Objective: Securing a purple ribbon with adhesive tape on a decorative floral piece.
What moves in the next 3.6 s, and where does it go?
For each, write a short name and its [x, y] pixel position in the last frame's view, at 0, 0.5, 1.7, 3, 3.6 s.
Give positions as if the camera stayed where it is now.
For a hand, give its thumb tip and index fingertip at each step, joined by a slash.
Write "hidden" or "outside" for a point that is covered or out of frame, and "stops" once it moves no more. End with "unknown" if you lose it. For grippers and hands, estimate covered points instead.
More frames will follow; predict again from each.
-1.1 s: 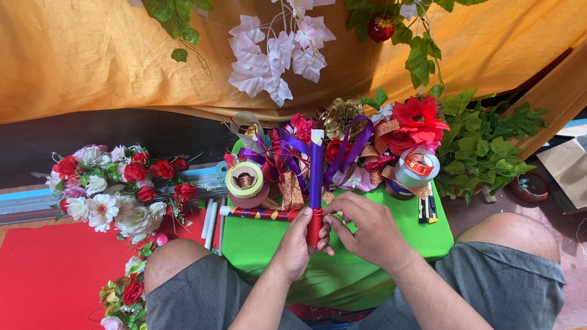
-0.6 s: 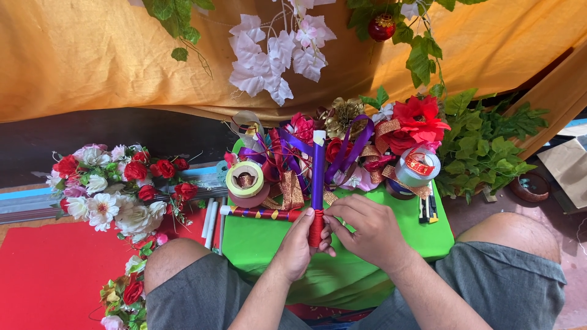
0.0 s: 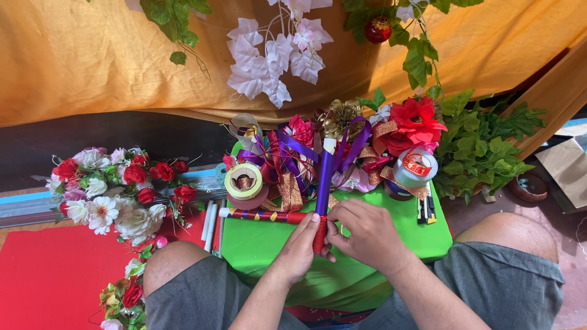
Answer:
purple ribbon-wrapped stick with red handle: [324, 194] [322, 192] [327, 196] [317, 190] [312, 190]
left hand: [316, 215]/[329, 231] [315, 212]/[329, 226] [316, 213]/[328, 229] [312, 211]/[322, 210] [309, 213]/[323, 214]

